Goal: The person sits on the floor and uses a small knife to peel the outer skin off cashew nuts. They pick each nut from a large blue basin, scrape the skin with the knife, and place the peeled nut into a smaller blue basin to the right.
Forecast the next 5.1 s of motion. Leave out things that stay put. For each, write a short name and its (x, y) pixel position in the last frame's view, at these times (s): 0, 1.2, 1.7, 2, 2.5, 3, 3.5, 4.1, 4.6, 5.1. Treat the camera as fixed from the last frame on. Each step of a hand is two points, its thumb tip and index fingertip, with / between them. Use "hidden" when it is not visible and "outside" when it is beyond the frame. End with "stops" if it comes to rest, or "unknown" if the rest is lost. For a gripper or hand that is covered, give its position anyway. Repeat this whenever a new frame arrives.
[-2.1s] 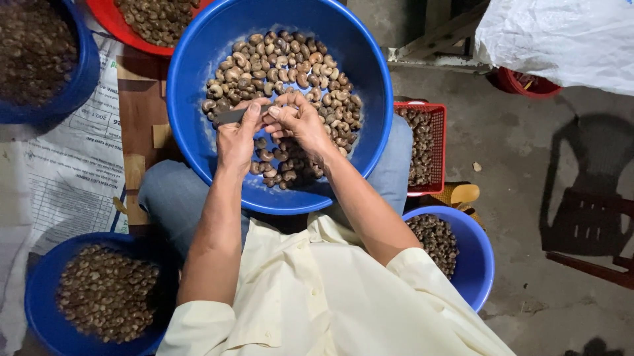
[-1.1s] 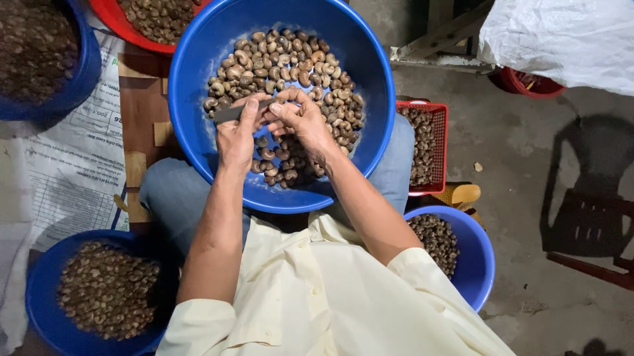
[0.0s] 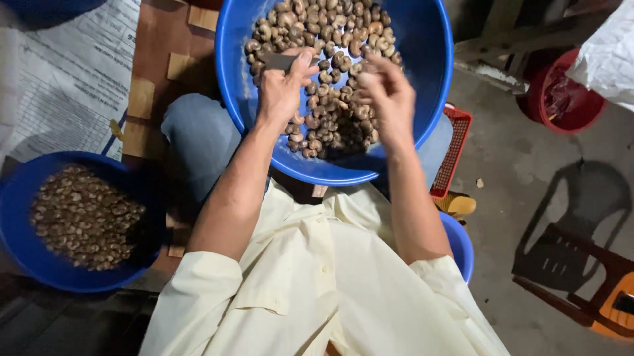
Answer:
cashew nut: hidden hidden (336, 93) (324, 69) (324, 67) (326, 66) (328, 67) (329, 70) (326, 63) (332, 67)
left hand: (307, 58)/(314, 50) (314, 67)/(317, 59) (314, 66)/(319, 58) (313, 64)/(320, 58) (313, 62)/(319, 54) (313, 62)/(320, 53) (317, 63)/(323, 54) (319, 63)/(327, 57) (311, 56)/(320, 52) (318, 63)/(326, 56)
right hand: (365, 79)/(372, 58) (392, 124)/(393, 103) (335, 100)/(340, 92) (319, 76)/(320, 60) (326, 74)/(326, 57) (326, 76)/(327, 59) (328, 73)/(326, 58) (328, 75)/(327, 56) (332, 71)/(329, 57) (331, 74)/(331, 52)

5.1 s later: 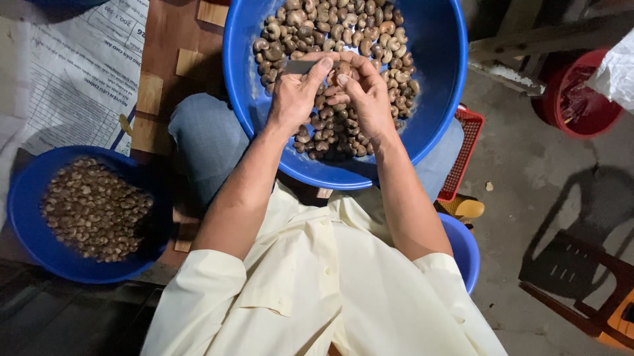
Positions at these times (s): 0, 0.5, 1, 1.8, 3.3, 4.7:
cashew nut: (343, 70) (342, 75) (474, 175) hidden hidden hidden
right hand: (342, 77)/(342, 54) (342, 84)/(342, 59) (464, 174)/(469, 165) (446, 138)/(455, 118) (344, 75)/(340, 58) (346, 78)/(337, 56)

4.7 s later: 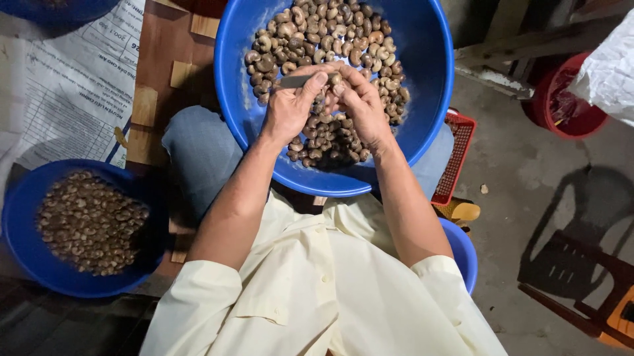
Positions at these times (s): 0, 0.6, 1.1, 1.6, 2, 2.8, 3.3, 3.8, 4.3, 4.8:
cashew nut: (335, 79) (333, 79) (332, 81) (337, 78) (356, 83) hidden hidden hidden hidden hidden
left hand: (324, 80)/(335, 71) (321, 78)/(329, 67) (323, 79)/(328, 69) (323, 79)/(330, 69) (316, 72)/(322, 66) (324, 80)/(323, 75) (322, 80)/(322, 77) (322, 80)/(324, 76) (321, 75)/(330, 72) (327, 81)/(333, 77)
right hand: (337, 87)/(328, 66) (336, 85)/(328, 66) (332, 88)/(324, 70) (342, 84)/(330, 69) (358, 90)/(355, 74) (440, 230)/(448, 230) (369, 117)/(370, 101) (343, 117)/(349, 110) (333, 90)/(337, 80) (336, 97)/(339, 78)

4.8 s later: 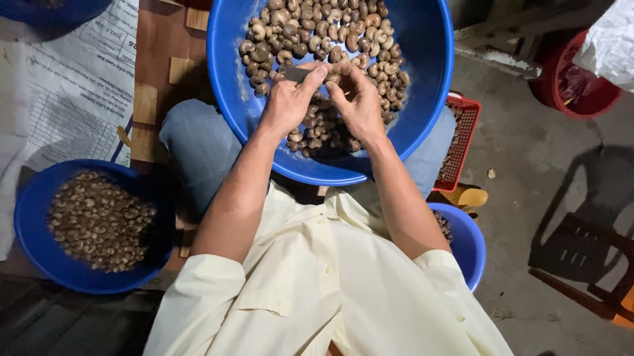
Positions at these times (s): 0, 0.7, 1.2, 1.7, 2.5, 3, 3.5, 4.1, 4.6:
cashew nut: (333, 78) (328, 75) (330, 73) (335, 77) (350, 73) hidden hidden hidden hidden
left hand: (320, 72)/(327, 68) (316, 68)/(323, 61) (319, 71)/(325, 62) (324, 75)/(334, 67) (315, 69)/(322, 61) (311, 69)/(315, 62) (314, 73)/(319, 65) (314, 76)/(317, 69) (312, 71)/(318, 62)
right hand: (332, 88)/(333, 68) (328, 87)/(329, 70) (331, 82)/(327, 73) (332, 82)/(327, 68) (350, 79)/(347, 60) (448, 184)/(446, 182) (445, 207)/(453, 200) (364, 88)/(368, 74) (345, 79)/(347, 71)

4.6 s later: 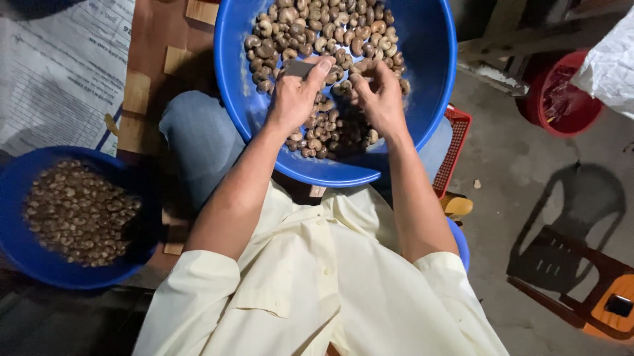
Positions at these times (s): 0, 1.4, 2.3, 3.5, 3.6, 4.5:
small knife: (302, 68) (310, 73) (303, 71) (316, 78) (318, 78) (304, 74)
cashew nut: (357, 69) (339, 80) (468, 137) hidden hidden hidden
left hand: (324, 67)/(329, 60) (334, 73)/(342, 68) (325, 71)/(329, 61) (328, 79)/(332, 81) (330, 78)/(335, 83) (330, 66)/(338, 64)
right hand: (356, 78)/(358, 70) (337, 88)/(340, 68) (450, 139)/(468, 129) (389, 82)/(392, 56) (390, 81)/(390, 60) (353, 71)/(352, 61)

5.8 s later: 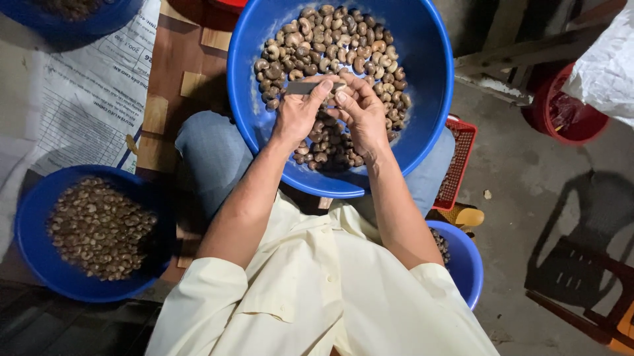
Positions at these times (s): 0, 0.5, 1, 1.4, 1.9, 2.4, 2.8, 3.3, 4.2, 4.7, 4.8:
left hand: (330, 86)/(338, 81) (330, 85)/(336, 80) (328, 84)/(335, 77) (330, 86)/(336, 79) (334, 89)/(340, 83) (333, 84)/(339, 79) (325, 88)/(329, 80) (327, 91)/(330, 83) (319, 82)/(324, 75) stops
right hand: (341, 95)/(343, 78) (335, 97)/(346, 79) (332, 94)/(351, 80) (332, 95)/(351, 84) (338, 93)/(336, 95) (349, 89)/(345, 89) (463, 170)/(462, 166) (437, 243)/(441, 245) (339, 82)/(341, 67) (345, 105)/(353, 90) (340, 107)/(351, 92)

